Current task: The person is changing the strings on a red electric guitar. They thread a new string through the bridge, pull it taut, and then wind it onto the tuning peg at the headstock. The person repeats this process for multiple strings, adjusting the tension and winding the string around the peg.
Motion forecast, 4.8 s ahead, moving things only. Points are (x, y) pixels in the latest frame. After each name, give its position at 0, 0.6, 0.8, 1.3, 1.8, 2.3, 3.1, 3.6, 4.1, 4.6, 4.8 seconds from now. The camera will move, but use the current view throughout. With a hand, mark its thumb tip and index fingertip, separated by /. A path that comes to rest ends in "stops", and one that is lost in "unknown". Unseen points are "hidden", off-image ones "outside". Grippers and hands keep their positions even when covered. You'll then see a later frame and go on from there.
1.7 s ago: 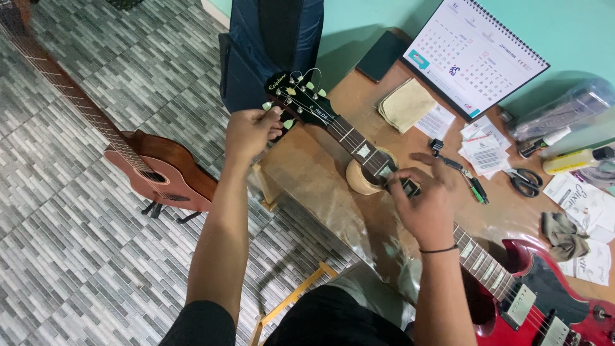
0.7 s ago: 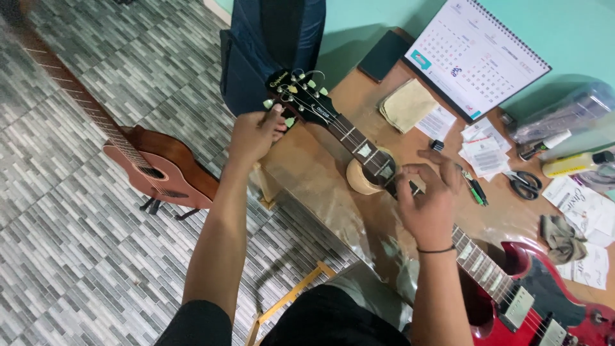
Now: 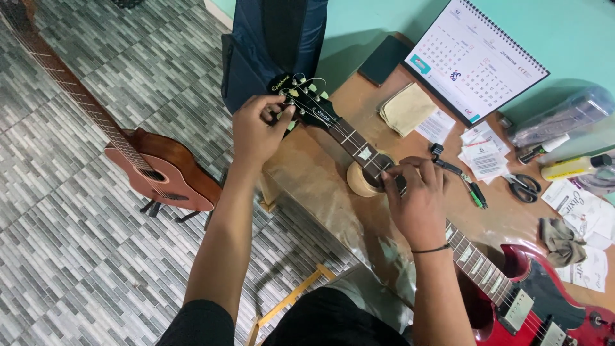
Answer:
thin metal guitar string: (370, 162) (340, 131) (327, 122) (313, 114) (300, 102) (300, 102) (298, 103) (299, 95) (304, 92) (292, 102) (290, 105)
left hand: (290, 108)/(285, 102) (291, 107)/(292, 103) (296, 110)/(293, 108) (293, 111)/(292, 107) (288, 107)/(287, 108) (290, 104)/(289, 109) (285, 106)/(283, 110) (292, 101)/(291, 104) (292, 104)/(289, 107) (281, 115)/(277, 115) (284, 119)/(280, 121)
right hand: (386, 172)/(391, 176) (353, 140)/(359, 143) (344, 129)/(351, 134) (325, 126)/(330, 123) (309, 105)/(315, 107) (307, 102)/(315, 106) (305, 101)/(311, 105) (305, 96)/(314, 103) (310, 91)/(320, 97) (303, 92)/(310, 97) (298, 97)/(302, 97)

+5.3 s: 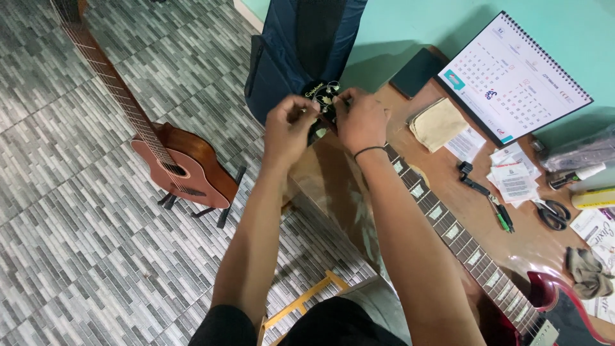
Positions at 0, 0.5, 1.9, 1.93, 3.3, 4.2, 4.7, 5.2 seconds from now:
thin metal guitar string: (327, 105) (340, 98) (340, 91) (340, 92) (340, 88) (390, 96) (395, 100) (436, 97)
left hand: (316, 107)/(317, 110) (294, 109)/(295, 122) (307, 117)/(297, 117) (308, 116)/(298, 116) (324, 121)/(317, 127) (344, 104)/(340, 99) (349, 90)/(347, 90) (373, 81)/(369, 81)
right hand: (339, 100)/(341, 103) (364, 84)/(362, 93) (358, 73)/(359, 78) (362, 72)/(362, 78) (334, 93)/(339, 91) (383, 81)/(383, 80) (391, 82)/(388, 82) (442, 101)/(435, 106)

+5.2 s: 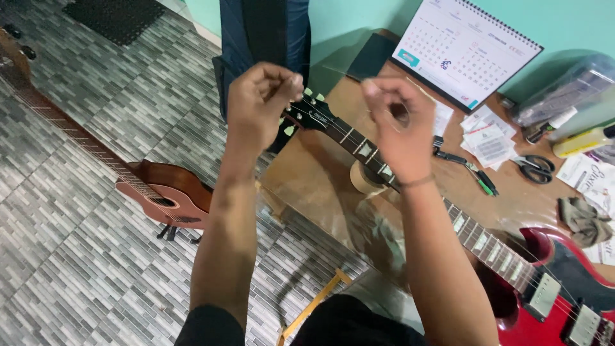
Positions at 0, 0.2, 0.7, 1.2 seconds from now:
thin metal guitar string: (363, 85) (412, 168) outside outside
left hand: (300, 83)/(298, 83) (339, 140)/(341, 135) outside/(602, 329) (564, 224)/(553, 213)
right hand: (369, 88)/(365, 93) (417, 170)/(428, 166) outside outside

